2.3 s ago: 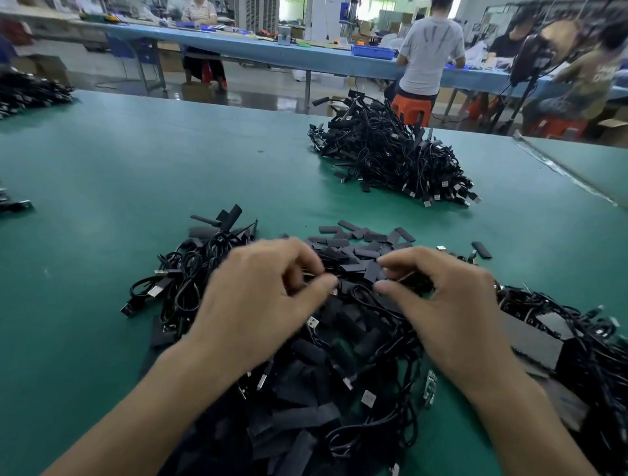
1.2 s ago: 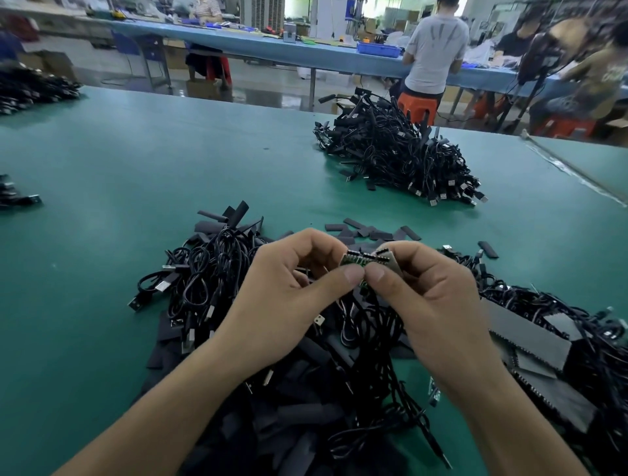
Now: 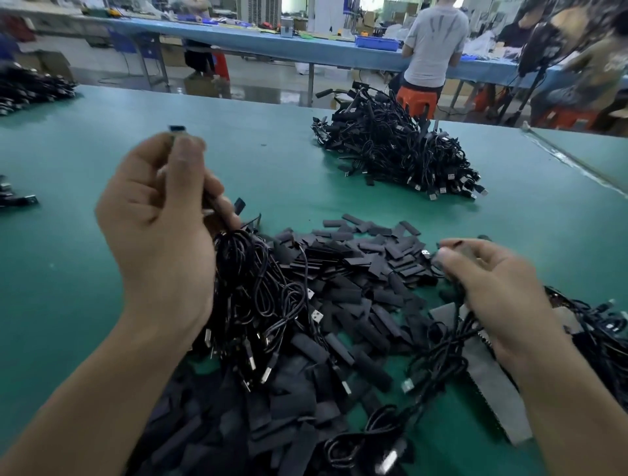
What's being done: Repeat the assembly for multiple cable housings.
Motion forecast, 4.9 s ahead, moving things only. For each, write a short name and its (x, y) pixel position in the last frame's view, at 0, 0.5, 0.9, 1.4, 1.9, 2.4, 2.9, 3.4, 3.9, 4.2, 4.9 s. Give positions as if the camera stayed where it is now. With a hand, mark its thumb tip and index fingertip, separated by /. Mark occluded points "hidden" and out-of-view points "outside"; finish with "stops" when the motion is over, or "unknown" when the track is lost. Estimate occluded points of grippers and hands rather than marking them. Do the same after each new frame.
black USB cable with green circuit board: (179, 137) (295, 213) (317, 238) (313, 245) (315, 246) (313, 248) (330, 263) (328, 258) (339, 268) stops
flat black sleeve housing: hidden hidden hidden hidden hidden (379, 303) (375, 281) (374, 272) (380, 271) stops
black USB cable with green circuit board: (446, 261) (419, 280) hidden hidden hidden hidden hidden hidden hidden hidden hidden
left hand: (188, 142)/(206, 150) (283, 224)/(295, 192) (307, 244)/(314, 243) (313, 257)/(322, 255) (314, 258)/(324, 252) (311, 261)/(320, 258) (339, 279)/(334, 263) (314, 263)/(322, 253) (319, 263)/(335, 264) stops
right hand: (440, 248)/(438, 244) (368, 319)/(382, 303) (365, 308)/(374, 304) (378, 296)/(371, 286) (346, 305)/(350, 294) (357, 303)/(355, 301) (352, 288)/(340, 274) (356, 283)/(357, 256) (368, 280)/(367, 260) stops

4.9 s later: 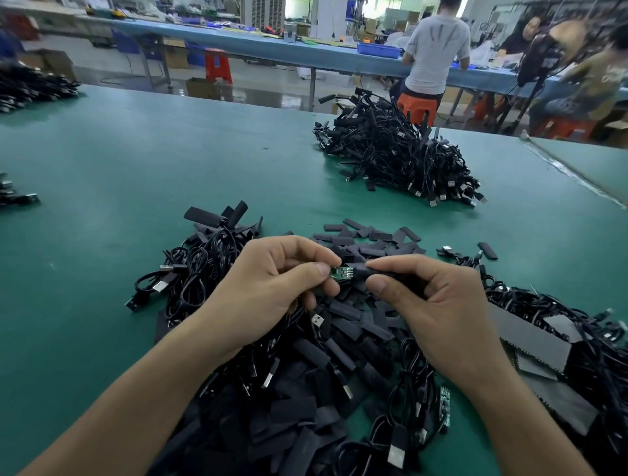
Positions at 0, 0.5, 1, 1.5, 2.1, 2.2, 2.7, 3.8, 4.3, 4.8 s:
black USB cable with green circuit board: (341, 274) (343, 277) (343, 275) (345, 272) (346, 276) (347, 278) (345, 280) (343, 289) (334, 277) (325, 270)
flat black sleeve housing: (385, 275) (385, 282) (386, 282) (387, 280) (389, 280) (388, 282) (380, 290) (374, 296) (356, 270) (345, 269)
left hand: (322, 267)/(337, 268) (324, 268)/(338, 271) (324, 267)/(337, 269) (325, 266)/(339, 267) (326, 270)/(339, 270) (328, 272)/(341, 273) (352, 283)/(337, 276) (333, 289)/(346, 295) (328, 287)/(343, 286) (323, 278)/(348, 266)
right hand: (371, 282)/(367, 263) (362, 289)/(359, 269) (362, 289)/(360, 273) (362, 287)/(361, 265) (365, 291)/(366, 261) (364, 292)/(364, 264) (353, 302)/(350, 271) (348, 306)/(346, 276) (351, 282)/(366, 249) (343, 285)/(353, 253)

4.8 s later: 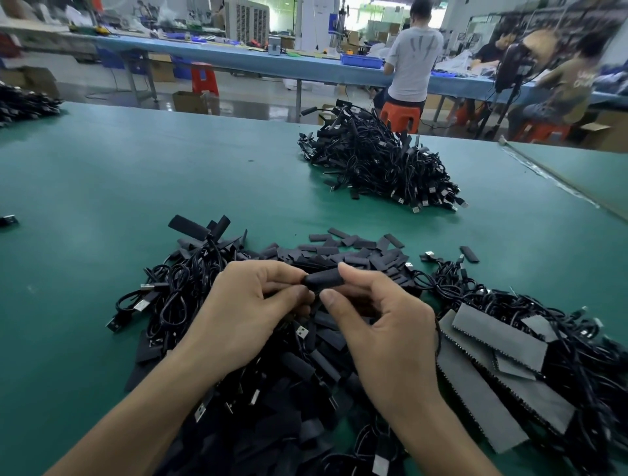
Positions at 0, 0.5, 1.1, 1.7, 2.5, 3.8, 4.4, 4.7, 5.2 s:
black USB cable with green circuit board: (305, 282) (273, 257) (205, 246) hidden hidden hidden hidden hidden hidden
flat black sleeve housing: (325, 280) (291, 254) (223, 237) hidden hidden hidden hidden hidden hidden
black USB cable with green circuit board: hidden (401, 302) (391, 310) (371, 312) (331, 283) (305, 254) (315, 268) (317, 279) (328, 286)
flat black sleeve housing: hidden hidden hidden hidden hidden hidden (353, 335) (364, 318) (342, 294)
left hand: (304, 290)/(327, 278) (291, 264)/(285, 258) (220, 243)/(218, 239) (313, 287)/(314, 285) (326, 290)/(331, 268) (289, 261)/(309, 237) (299, 280)/(311, 275) (293, 283)/(311, 286) (334, 283)/(326, 290)
right hand: (323, 296)/(332, 264) (364, 288)/(366, 270) (397, 323)/(391, 297) (387, 299)/(374, 307) (330, 294)/(332, 276) (336, 328)/(339, 307) (335, 338)/(338, 322) (354, 309)/(345, 310) (341, 294)/(328, 283)

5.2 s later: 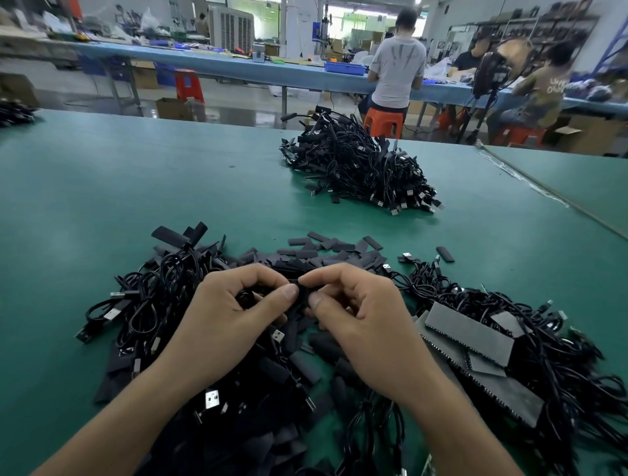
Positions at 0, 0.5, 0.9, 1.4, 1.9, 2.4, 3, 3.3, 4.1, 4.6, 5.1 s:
black USB cable with green circuit board: (294, 288) (297, 295) (299, 295) (301, 283) (305, 292) (306, 294) (307, 294) (307, 293) (307, 298) (302, 299) (296, 299)
flat black sleeve housing: (312, 295) (322, 298) (324, 300) (337, 284) (340, 294) (344, 295) (344, 293) (344, 295) (339, 297) (331, 301) (324, 303)
left hand: (303, 285)/(296, 292) (296, 291)/(301, 304) (297, 291)/(307, 303) (290, 296)/(295, 277) (286, 293)/(304, 280) (287, 294)/(306, 281) (291, 296)/(306, 281) (289, 295)/(304, 284) (294, 307)/(300, 295) (297, 304)/(303, 288) (291, 299)/(300, 292)
right hand: (312, 295)/(298, 285) (300, 309)/(300, 277) (300, 308)/(298, 282) (327, 293)/(330, 278) (323, 307)/(325, 283) (323, 311)/(325, 284) (321, 304)/(324, 285) (319, 305)/(324, 290) (317, 308)/(318, 287) (309, 310)/(309, 288) (302, 315)/(304, 281)

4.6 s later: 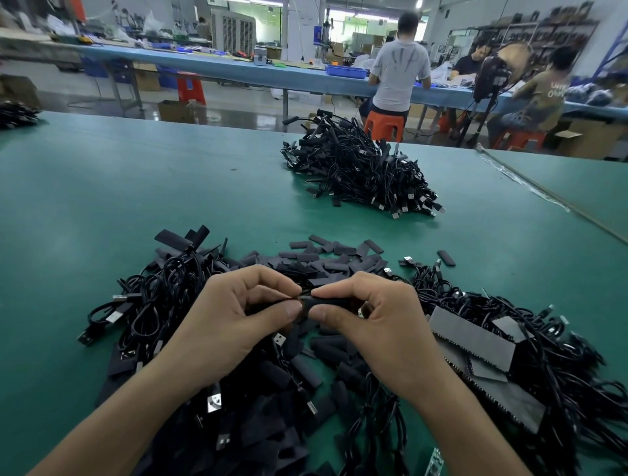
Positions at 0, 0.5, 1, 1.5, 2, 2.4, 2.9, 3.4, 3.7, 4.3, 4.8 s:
flat black sleeve housing: (332, 305) (324, 307) (327, 309) (328, 311) (320, 304) (318, 302) (327, 301) (328, 307) (327, 312) (324, 314) (312, 289)
left hand: (297, 308)/(304, 292) (292, 303)/(301, 296) (292, 306)/(303, 299) (295, 308)/(303, 301) (291, 304)/(299, 301) (290, 303)/(299, 297) (292, 309)/(301, 290) (294, 309)/(294, 291) (294, 314)/(291, 299) (297, 318)/(294, 303) (296, 309)/(287, 289)
right hand: (310, 313)/(309, 292) (302, 319)/(305, 285) (305, 314)/(305, 295) (304, 318)/(304, 293) (302, 319)/(307, 283) (310, 319)/(312, 295) (314, 316)/(316, 284) (314, 314)/(314, 292) (311, 316)/(310, 292) (308, 317)/(306, 295) (318, 292)/(327, 264)

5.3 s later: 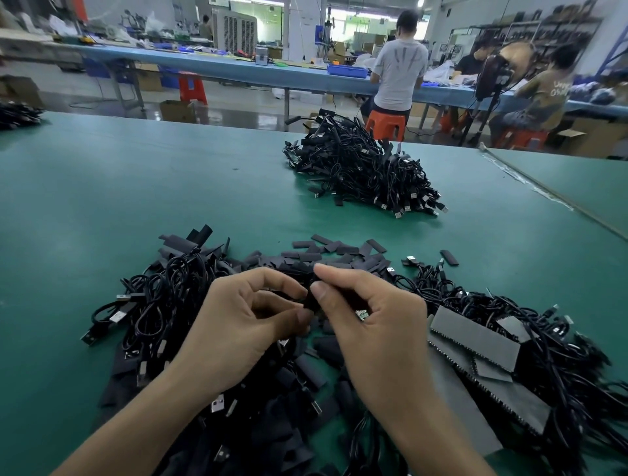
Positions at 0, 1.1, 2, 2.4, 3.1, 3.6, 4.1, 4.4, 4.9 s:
black USB cable with green circuit board: (306, 306) (208, 246) hidden hidden hidden hidden hidden hidden hidden
flat black sleeve housing: (314, 294) (234, 237) hidden hidden hidden hidden hidden hidden hidden
black USB cable with green circuit board: hidden (366, 319) (301, 288) (296, 286) (293, 298) (257, 256) (234, 226) (248, 236) (285, 275)
black USB cable with green circuit board: hidden (372, 316) (314, 287) (307, 283) (305, 291) (359, 252) (378, 285) (387, 299) hidden
left hand: (313, 320)/(303, 298) (227, 244)/(225, 244) (323, 304)/(322, 294) (317, 300)/(299, 286) (315, 321)/(290, 310) (283, 262)/(276, 263) (244, 233)/(268, 242) (251, 251)/(268, 274) (282, 278)/(277, 299)
right hand: (317, 286)/(316, 260) (408, 280)/(390, 273) (315, 304)/(326, 297) (309, 285)/(303, 299) (313, 281)/(303, 303) (364, 252)/(359, 271) (355, 306)/(346, 269) (313, 344)/(304, 315) (335, 312)/(335, 307)

